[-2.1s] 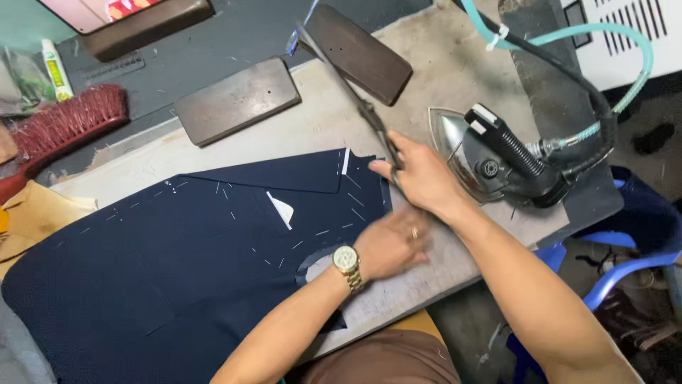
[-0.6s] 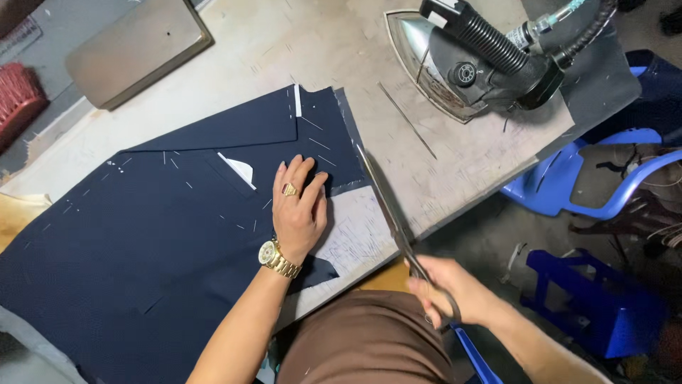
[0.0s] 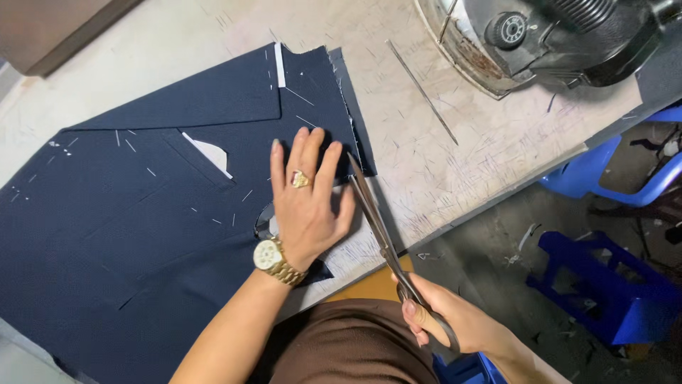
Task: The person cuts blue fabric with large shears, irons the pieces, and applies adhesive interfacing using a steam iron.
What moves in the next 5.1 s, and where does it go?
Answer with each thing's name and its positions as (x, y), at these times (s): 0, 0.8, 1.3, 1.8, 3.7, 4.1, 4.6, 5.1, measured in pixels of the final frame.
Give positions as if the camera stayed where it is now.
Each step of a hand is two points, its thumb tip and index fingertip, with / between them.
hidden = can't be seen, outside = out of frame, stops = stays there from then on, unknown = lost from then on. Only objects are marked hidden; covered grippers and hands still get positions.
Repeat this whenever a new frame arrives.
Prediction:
large tailor shears: (388, 252) (379, 218) (382, 216) (375, 191) (431, 114) outside outside outside
left hand: (347, 184)/(338, 146) (344, 173)/(353, 171) (344, 172)/(352, 170) (343, 173)/(350, 170) (238, 132)/(216, 105) (217, 130)/(197, 98) (276, 131)/(268, 81) (231, 130)/(212, 86)
right hand: (400, 303)/(386, 290) (375, 268)/(373, 256) (377, 266)/(379, 263) (371, 246)/(372, 240) (400, 163)/(430, 122) outside (357, 185)/(354, 177) (345, 203)/(347, 190)

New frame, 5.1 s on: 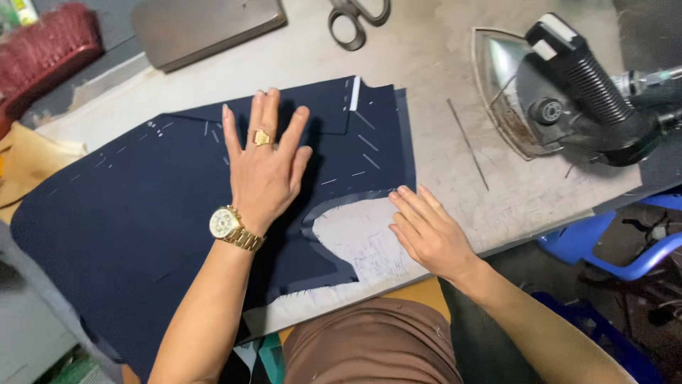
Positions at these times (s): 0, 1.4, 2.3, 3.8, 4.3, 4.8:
large tailor shears: (350, 13) outside outside stops
steam iron: (559, 98) (559, 98) (559, 98) (559, 98) (559, 93) outside
navy jacket front panel: (181, 219) (181, 219) (245, 189) (250, 167) stops
thin fabric strip: (468, 144) (468, 144) (468, 144) (468, 144) (468, 144) (465, 126)
wooden ruler: hidden (82, 379) (93, 379) (100, 288) stops
left hand: (307, 147)/(304, 110) (202, 29)/outside (122, 318)/(102, 323) (310, 252)/(307, 235) (340, 202)/(346, 189) (484, 179)/(500, 155)
right hand: (387, 225)/(392, 214) outside (328, 35)/(336, 11) (341, 271)/(337, 257) (561, 92)/(598, 49) outside

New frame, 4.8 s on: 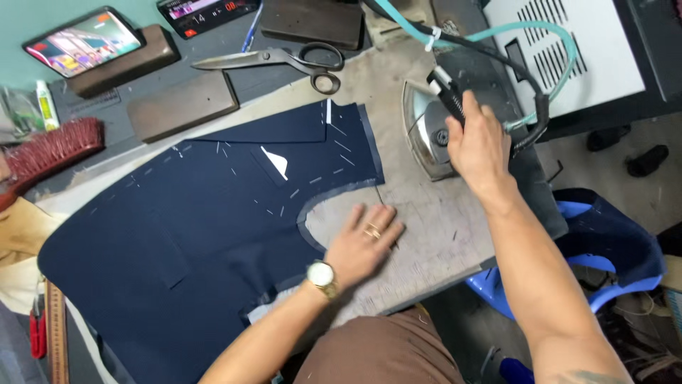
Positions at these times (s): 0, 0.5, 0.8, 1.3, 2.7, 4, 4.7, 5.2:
large tailor shears: (279, 59) (279, 66) (299, 71) (426, 234) (402, 258) (401, 260) (396, 237) (397, 236)
steam iron: (448, 128) (458, 104) stops
thin fabric strip: (382, 203) (385, 235) (388, 254) (359, 284) stops
left hand: (387, 243)/(395, 225) (377, 268)/(386, 259) (367, 291)/(381, 282) (353, 202)/(356, 183) (363, 181)/(369, 180) (365, 183)/(370, 181) (364, 181)/(370, 181) (361, 178)/(369, 179)
right hand: (449, 122)/(466, 95) (331, 84)/(318, 76) (350, 98)/(331, 86) (428, 272)/(431, 271) (396, 289)/(394, 282) (392, 292)/(392, 290) (385, 264)/(387, 266) (388, 261)/(388, 260)

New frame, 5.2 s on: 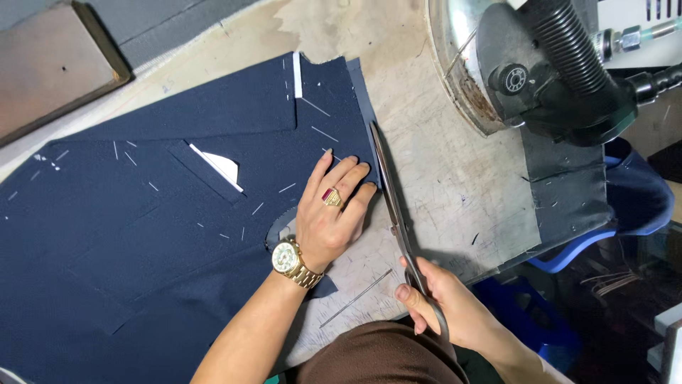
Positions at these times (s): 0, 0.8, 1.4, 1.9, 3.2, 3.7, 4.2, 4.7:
large tailor shears: (401, 231) (394, 204) (393, 184) (393, 183) (504, 270) outside outside (608, 75)
steam iron: (535, 73) (535, 73) (535, 73) (535, 73) (535, 73) (541, 73) outside outside
left hand: (360, 192)/(371, 189) (362, 197)/(373, 191) (359, 200)/(371, 192) (361, 199)/(372, 191) (432, 242)/(442, 216) (403, 314)/(401, 302) (415, 319)/(409, 313) (401, 216)/(374, 204)
right hand: (395, 286)/(392, 269) (386, 263)/(389, 253) (381, 242)/(386, 237) (382, 239)/(386, 231) (483, 325)/(485, 299) (549, 77)/(599, 28) outside (561, 104)/(592, 92)

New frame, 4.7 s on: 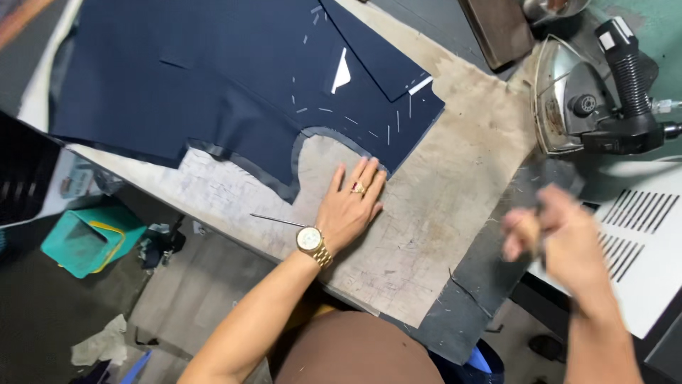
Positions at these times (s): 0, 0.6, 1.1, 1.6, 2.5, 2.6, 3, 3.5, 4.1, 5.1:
large tailor shears: (541, 229) (462, 236) (464, 235) (464, 235) (464, 235) (464, 235) (464, 235) (464, 235) (464, 235) (462, 247)
steam iron: (597, 98) (597, 98) (597, 98) (580, 102) (376, 156) (374, 156) (374, 179) (379, 212) (594, 86) (565, 93)
navy jacket front panel: (229, 85) (229, 85) (241, 68) (242, 67) (225, 55) (227, 52) (287, 95) stops
left hand: (379, 203)/(379, 175) (349, 234)/(352, 221) (377, 149)/(367, 149) (376, 141)/(368, 144) (373, 119)/(374, 123) (376, 113)/(384, 115) outside outside (298, 48)/(305, 31) (285, 223)/(289, 213)
right hand: (514, 215)/(530, 222) (440, 276)/(457, 269) (591, 146)/(628, 127) (600, 88)/(625, 100) (345, 160)/(376, 165) (342, 163)/(374, 167) (337, 191)/(371, 185) (342, 225)/(369, 212) (642, 17)/(617, 65) (435, 278)/(447, 272)

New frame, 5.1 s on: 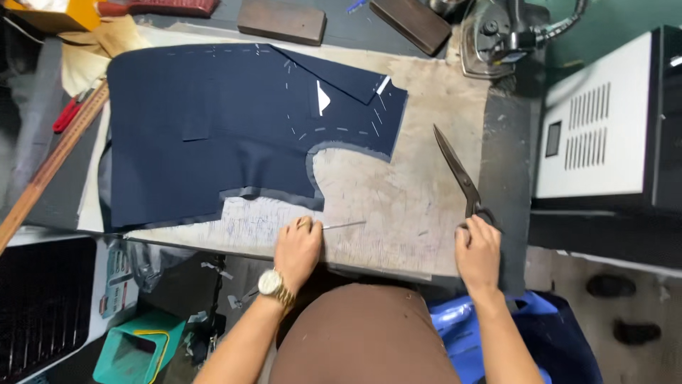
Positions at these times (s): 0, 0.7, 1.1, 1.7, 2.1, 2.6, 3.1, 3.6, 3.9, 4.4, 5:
large tailor shears: (469, 192) (470, 214) (476, 209) (448, 175) (449, 184) (448, 185) (442, 179) (440, 176) (440, 177) (443, 184) (437, 177)
left hand: (318, 235)/(319, 226) (375, 224)/(375, 224) (384, 189)/(387, 186) (382, 171)/(388, 174) (387, 164)/(393, 170) stops
right hand: (460, 225)/(466, 216) (466, 238)/(470, 238) (500, 228)/(488, 235) (467, 184)/(456, 202) (471, 195)/(468, 210) (469, 196)/(462, 197) (460, 189)/(456, 201) (456, 186)/(454, 199) (457, 186)/(453, 197) (467, 195)/(468, 203) (461, 188)/(474, 190)

